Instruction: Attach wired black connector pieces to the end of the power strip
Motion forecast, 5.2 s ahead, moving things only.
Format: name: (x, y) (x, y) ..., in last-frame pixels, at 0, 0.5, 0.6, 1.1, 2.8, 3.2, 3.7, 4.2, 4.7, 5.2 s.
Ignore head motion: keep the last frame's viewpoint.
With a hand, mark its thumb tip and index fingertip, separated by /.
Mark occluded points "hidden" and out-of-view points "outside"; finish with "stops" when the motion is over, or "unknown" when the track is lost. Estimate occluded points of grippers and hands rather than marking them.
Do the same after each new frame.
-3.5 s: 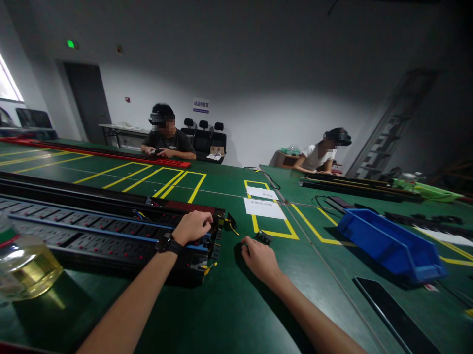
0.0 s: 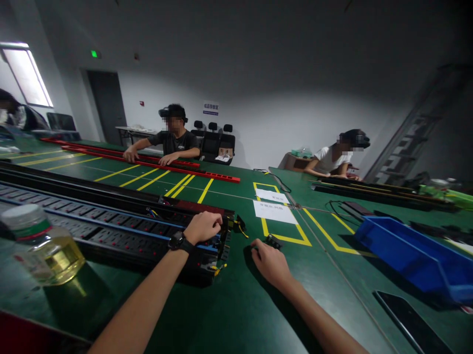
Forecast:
black connector piece with yellow wire: (273, 242) (273, 242) (273, 242) (273, 242) hidden (278, 246) (278, 245) (279, 246) (282, 251) (282, 250)
left hand: (217, 225)/(221, 225) (217, 226)/(221, 225) (215, 230)/(220, 229) (216, 243)/(220, 240) (218, 243)/(220, 241) (217, 243)/(219, 242) (212, 238)/(216, 237) (240, 233)/(240, 232) (271, 258)/(271, 257) (237, 305)/(235, 312)
right hand: (255, 250)/(253, 249) (252, 248)/(251, 248) (248, 247)/(246, 246) (221, 245)/(223, 246) unknown

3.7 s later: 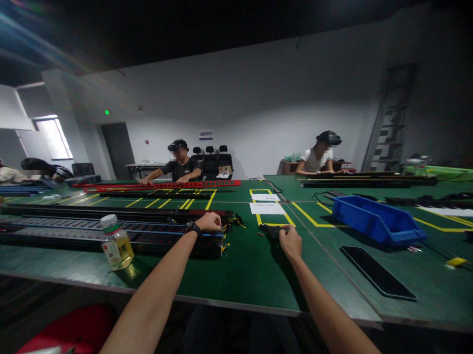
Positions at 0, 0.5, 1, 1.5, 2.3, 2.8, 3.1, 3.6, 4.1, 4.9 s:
black end cap piece: hidden hidden hidden hidden (233, 223) (296, 234) (297, 239) (288, 239) stops
left hand: (218, 229)/(221, 229) (237, 222)/(237, 222) (262, 236)/(263, 236) (237, 260)/(237, 267) (231, 269)/(228, 278) stops
right hand: (284, 230)/(283, 228) (284, 230)/(282, 228) (285, 231)/(284, 229) (282, 231)/(283, 228) (243, 222)/(241, 224) (304, 227)/(304, 226) (304, 234)/(307, 232) (293, 234)/(300, 234) (292, 235)/(297, 240) (295, 236)/(297, 240)

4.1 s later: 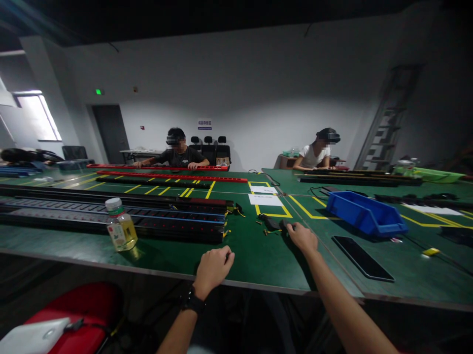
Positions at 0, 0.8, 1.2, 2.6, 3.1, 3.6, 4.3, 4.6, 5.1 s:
black connector piece with yellow wires: (239, 209) (239, 209) (239, 209) hidden (256, 211) stops

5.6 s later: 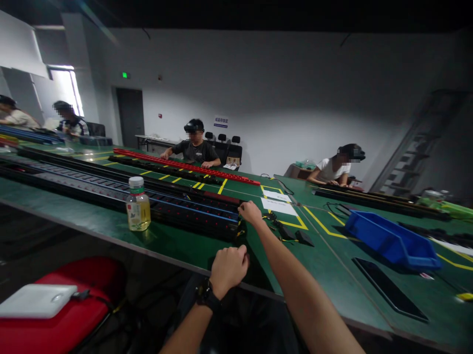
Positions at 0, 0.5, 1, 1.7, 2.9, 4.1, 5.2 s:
right hand: (242, 209)/(242, 209) (239, 209)/(238, 212) (254, 213)/(253, 215) (294, 224)/(289, 227) (290, 229)/(286, 231) stops

